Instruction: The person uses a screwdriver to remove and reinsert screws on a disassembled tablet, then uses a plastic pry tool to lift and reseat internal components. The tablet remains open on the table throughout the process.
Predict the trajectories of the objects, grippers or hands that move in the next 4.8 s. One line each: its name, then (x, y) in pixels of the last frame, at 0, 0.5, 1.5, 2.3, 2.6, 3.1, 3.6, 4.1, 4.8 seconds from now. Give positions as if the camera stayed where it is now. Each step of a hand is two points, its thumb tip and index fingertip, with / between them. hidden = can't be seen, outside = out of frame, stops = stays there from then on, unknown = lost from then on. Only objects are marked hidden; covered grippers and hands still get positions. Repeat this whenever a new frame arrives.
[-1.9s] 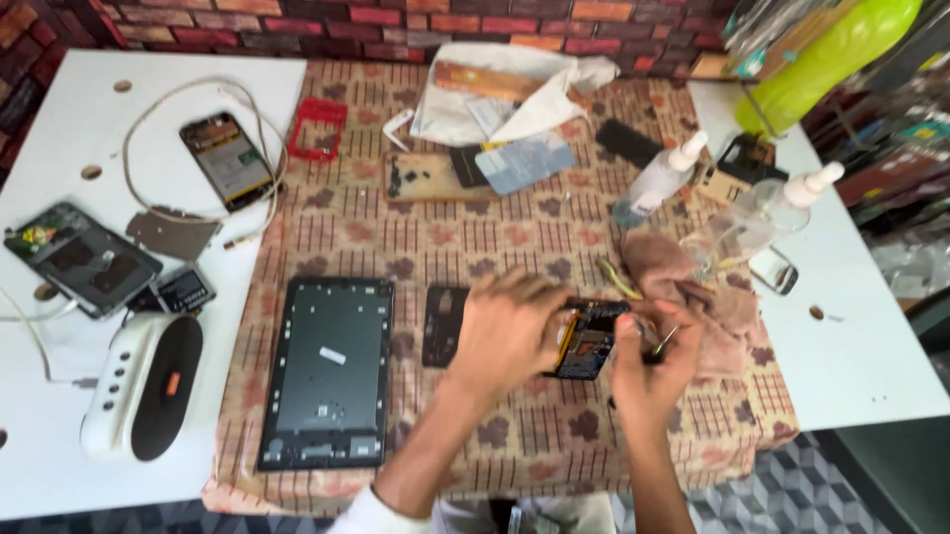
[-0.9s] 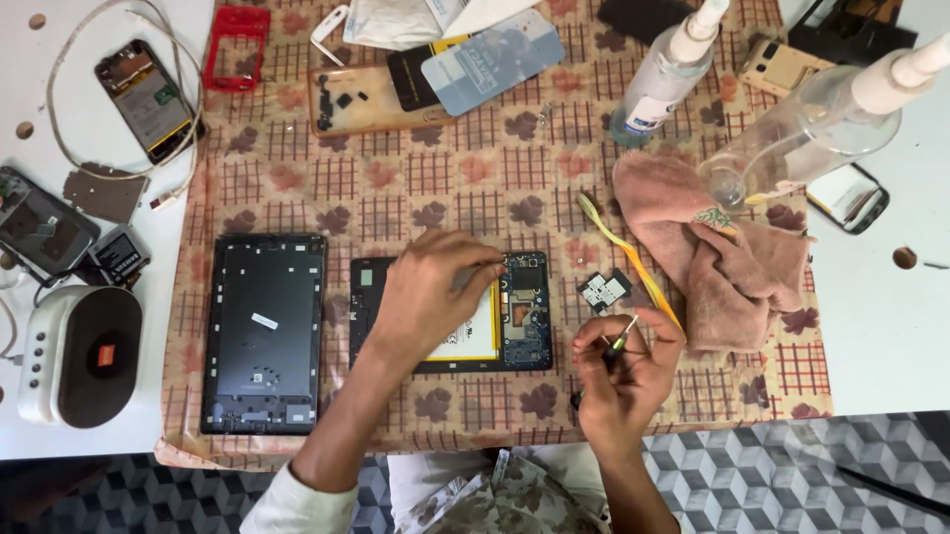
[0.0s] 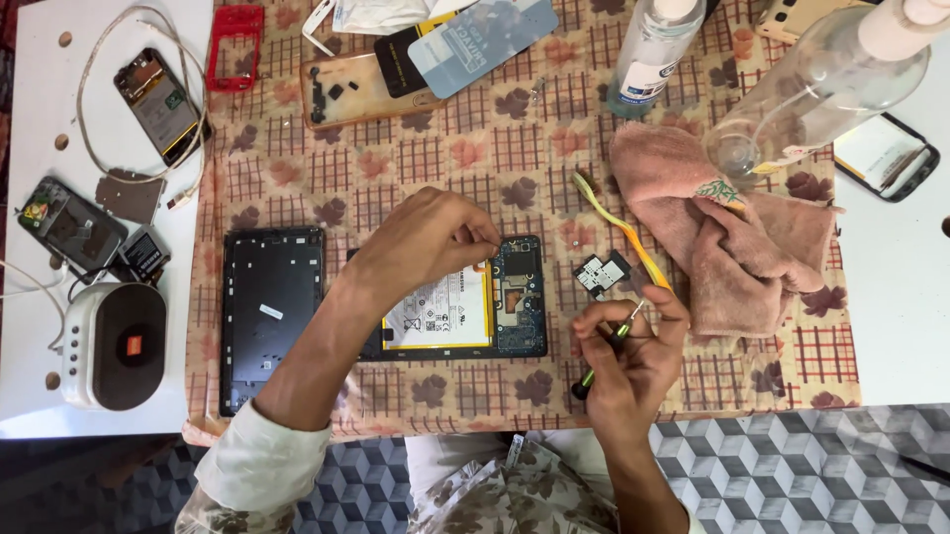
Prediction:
black and green screwdriver: (612, 346) (616, 311) (566, 249) (551, 263) (551, 260) (554, 262) (562, 262) (555, 264) (549, 267)
right hand: (593, 325)/(637, 285) (583, 334)/(616, 306) (540, 240)/(538, 237) (520, 255)/(517, 242) (522, 255)/(518, 241) (522, 258)/(522, 244) (531, 258)/(528, 246) (524, 258)/(518, 245) (518, 262)/(518, 249)

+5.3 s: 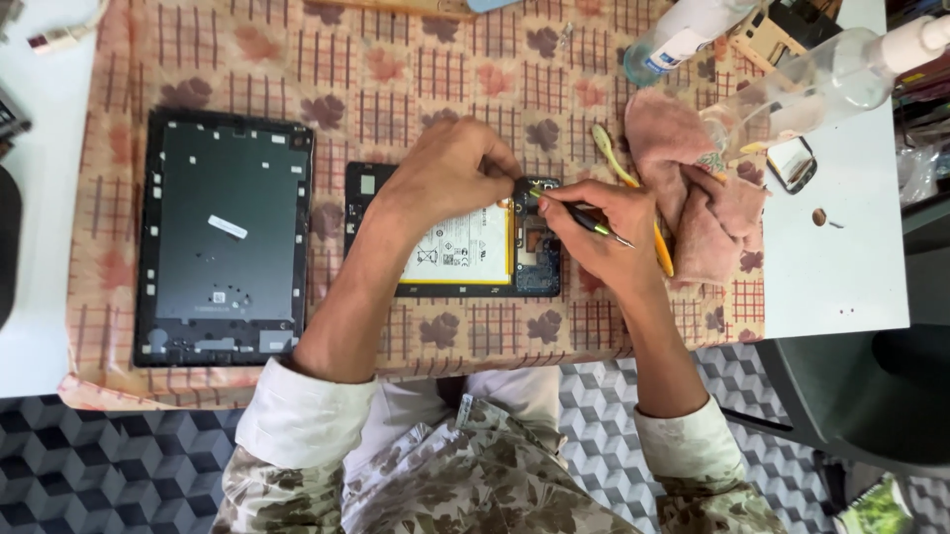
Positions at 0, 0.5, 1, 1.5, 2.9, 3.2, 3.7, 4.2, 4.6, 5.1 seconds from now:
black and green screwdriver: (579, 217) (698, 291) (691, 317) (710, 311) (613, 215) (581, 226) (556, 217) (645, 242) (661, 255) (666, 241)
small silver metal shield plate: hidden (608, 226) (608, 226) (608, 226) (534, 191) (536, 192) (537, 205) (537, 220) stops
left hand: (505, 186)/(517, 176) (507, 196)/(538, 188) (487, 189)/(523, 184) (498, 191)/(552, 174) (528, 202)/(526, 158) (527, 205)/(534, 163) (517, 219)/(533, 170) (519, 222)/(529, 213) (519, 244)/(530, 218) (508, 249)/(522, 216)
right hand: (548, 206)/(549, 194) (700, 267)/(691, 264) (697, 289)/(684, 286) (733, 297)/(706, 284) (585, 208)/(594, 189) (570, 233)/(561, 203) (563, 253)/(546, 205) (633, 233)/(634, 214) (644, 244)/(639, 232) (643, 234)/(645, 226)

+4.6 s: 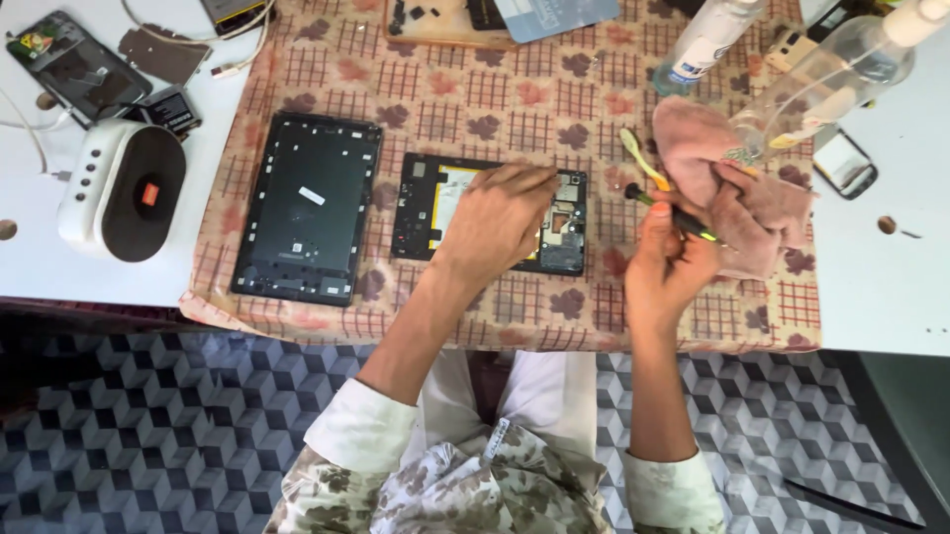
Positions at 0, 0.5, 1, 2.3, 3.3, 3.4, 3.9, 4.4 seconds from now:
black and green screwdriver: (677, 218) (684, 208) (664, 209) (605, 218) (597, 217) (597, 216) (596, 246) (591, 230)
left hand: (540, 206)/(551, 185) (532, 215)/(545, 184) (520, 224)/(531, 193) (547, 285)/(542, 197) (545, 275)/(540, 190) (545, 275)/(542, 189) (541, 279)/(540, 201) (548, 280)/(544, 199)
right hand: (658, 206)/(656, 199) (661, 201)/(665, 197) (642, 206)/(728, 199) (577, 243)/(640, 197) (580, 238)/(632, 186) (579, 238)/(630, 188) (580, 258)/(626, 209) (560, 264)/(618, 200)

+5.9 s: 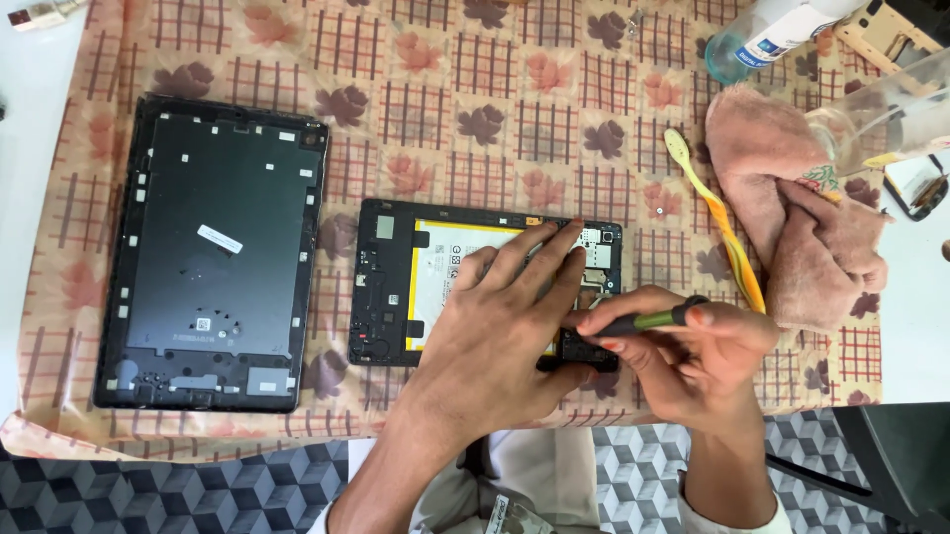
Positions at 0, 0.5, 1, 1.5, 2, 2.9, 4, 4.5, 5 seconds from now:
black and green screwdriver: (643, 322) (600, 341) (626, 313) (613, 326) (618, 323) (614, 324) (646, 363) (431, 399) (523, 358)
left hand: (580, 383)/(573, 264) (573, 385)/(569, 265) (576, 383)/(563, 267) (558, 378)/(548, 269) (562, 385)/(549, 270) (567, 382)/(553, 269) (8, 438)/outside (80, 405)/(98, 376) (107, 368)/(111, 339)
right hand: (622, 340)/(690, 296) (613, 339)/(631, 328) (599, 353)/(683, 296) (574, 352)/(670, 309) (595, 341)/(659, 276) (589, 342)/(652, 292) (581, 341)/(632, 341) (435, 403)/(517, 391) (544, 364)/(611, 366)

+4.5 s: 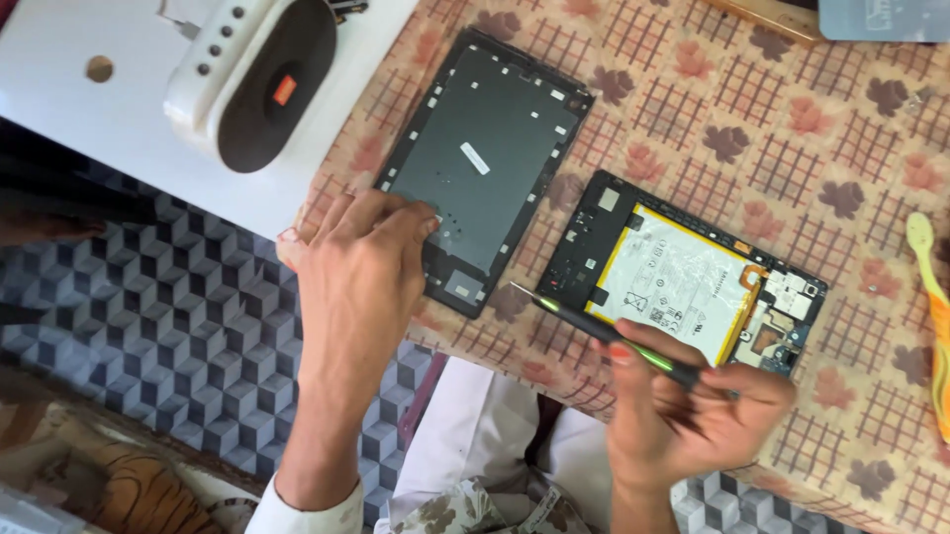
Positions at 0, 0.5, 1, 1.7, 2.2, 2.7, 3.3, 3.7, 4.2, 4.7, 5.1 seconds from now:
black and green screwdriver: (626, 346) (712, 358) (697, 392) (692, 381) (688, 391) (677, 394) (669, 397) (737, 430) (824, 440) outside outside
left hand: (412, 232)/(427, 219) (427, 219)/(436, 202) (586, 313)/(604, 318) (618, 291)/(632, 306) (616, 299)/(628, 312) (611, 296)/(623, 314) (616, 299)/(625, 318) (639, 324)/(649, 327) (745, 387)/(750, 379) (790, 404)/(821, 301) (781, 466)/(821, 307)
right hand: (631, 349)/(710, 372) (738, 367)/(806, 403) (720, 415)/(786, 402) (687, 391)/(724, 405) (679, 397)/(710, 413) (669, 405)/(705, 419) (654, 404)/(692, 425) (735, 445)/(810, 457) (807, 439)/(916, 473) outside (938, 377)/outside

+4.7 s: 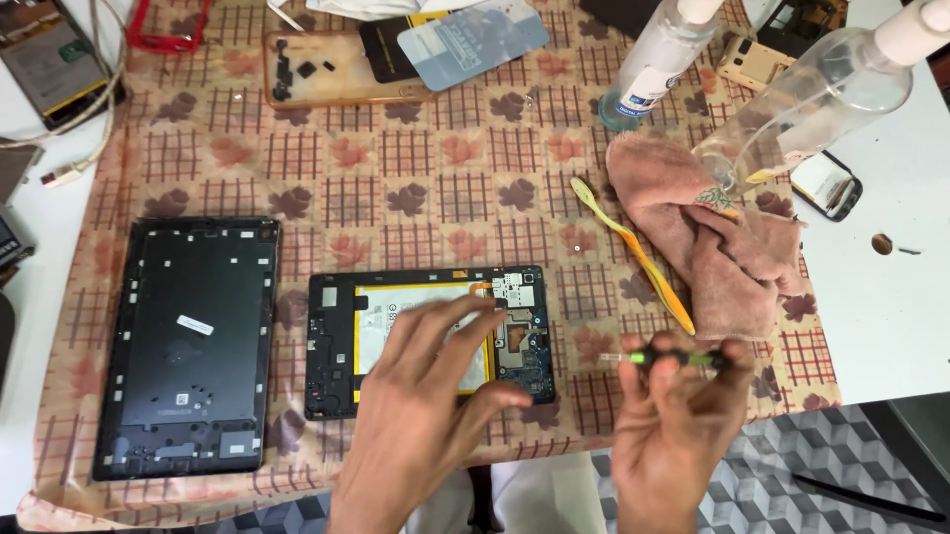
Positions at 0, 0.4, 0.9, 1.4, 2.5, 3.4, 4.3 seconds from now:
black and green screwdriver: (671, 357) (641, 304) (634, 303) (643, 310) (582, 315) (584, 277) (563, 297)
left hand: (526, 406)/(490, 313) (564, 453)/(524, 298) (555, 458)/(525, 297) (554, 457)/(522, 296) (556, 456)/(523, 296) (552, 460)/(523, 294) (549, 465)/(524, 293)
right hand: (666, 372)/(714, 343) (619, 308)/(691, 281) (606, 305)/(679, 282) (610, 305)/(711, 288) (564, 322)/(621, 291) (559, 311)/(601, 239) (550, 320)/(562, 292)

